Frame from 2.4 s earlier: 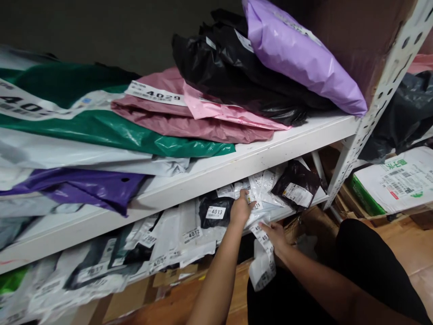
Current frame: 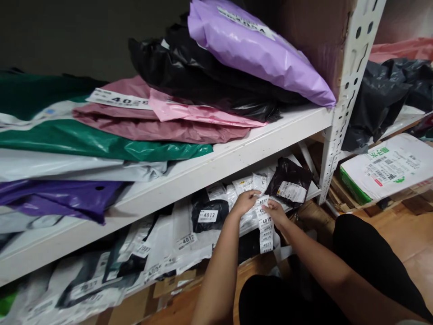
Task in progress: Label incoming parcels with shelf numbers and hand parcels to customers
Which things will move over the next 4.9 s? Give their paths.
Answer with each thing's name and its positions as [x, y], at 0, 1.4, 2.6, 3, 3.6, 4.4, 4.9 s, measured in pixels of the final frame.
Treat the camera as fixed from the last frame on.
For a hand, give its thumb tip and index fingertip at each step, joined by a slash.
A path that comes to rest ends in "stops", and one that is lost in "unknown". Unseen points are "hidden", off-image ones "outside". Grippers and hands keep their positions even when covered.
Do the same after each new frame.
strip of numbered labels: [265, 226] hidden [273, 221] [271, 225] [269, 232] [288, 242] [292, 238]
left hand: [256, 198]/[261, 193] [260, 198]/[261, 199] [265, 202]/[268, 197] [266, 204]/[268, 200] [266, 200]/[268, 200] [270, 198]/[272, 198] [283, 219]/[284, 218]

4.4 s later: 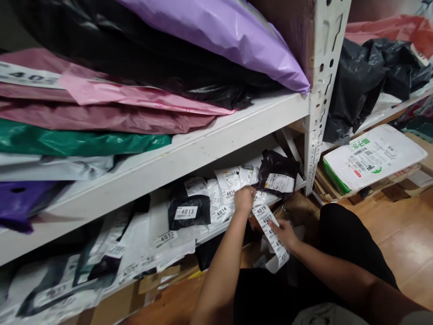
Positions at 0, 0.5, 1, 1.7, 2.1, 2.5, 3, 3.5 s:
strip of numbered labels: [272, 235] [275, 231] [285, 222] [275, 258] [290, 281] [282, 255] [288, 257] [290, 259]
number sticker 4019: [261, 211] [266, 212] [281, 210] [287, 193] [284, 193] stops
left hand: [255, 192]/[257, 192] [265, 213]/[268, 212] [282, 211]/[284, 212] [273, 260]/[263, 276] [276, 271]/[286, 279] [278, 252]/[283, 254] [288, 251]/[291, 252] [291, 254]/[293, 252]
right hand: [267, 222]/[269, 231] [272, 224]/[272, 229] [280, 209]/[283, 207] [287, 187]/[294, 186] [282, 284]/[274, 274] [278, 252]/[279, 248] [287, 245]/[288, 246] [290, 251]/[291, 248]

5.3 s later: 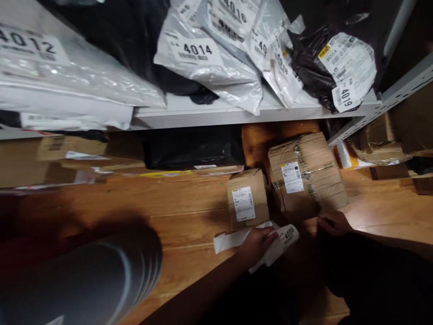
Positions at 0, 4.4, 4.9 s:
small plain cardboard box: [247, 200] [264, 154] [275, 142]
right hand: [315, 217]/[313, 222] [282, 161]/[293, 158] unknown

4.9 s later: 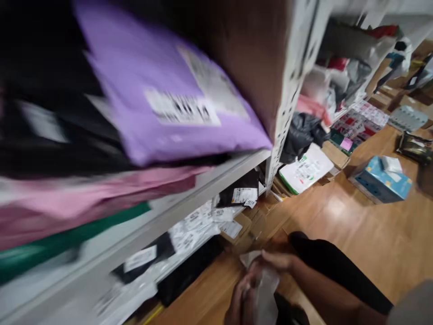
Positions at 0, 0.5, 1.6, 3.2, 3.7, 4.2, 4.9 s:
strip of numbered labels: [262, 284] hidden outside hidden hidden hidden hidden

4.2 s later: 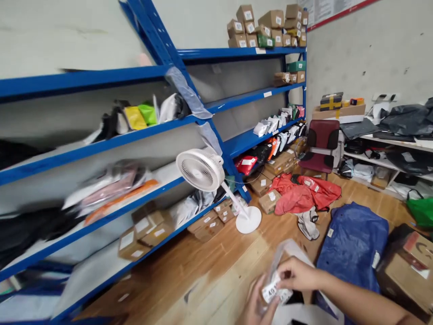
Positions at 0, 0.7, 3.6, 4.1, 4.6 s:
strip of numbered labels: [281, 287] [261, 186] hidden hidden [262, 186]
taped cardboard box with green print: [270, 200] [270, 200] hidden [266, 185] [263, 166]
right hand: [277, 291]/[283, 289] [262, 181]/[264, 186] unknown

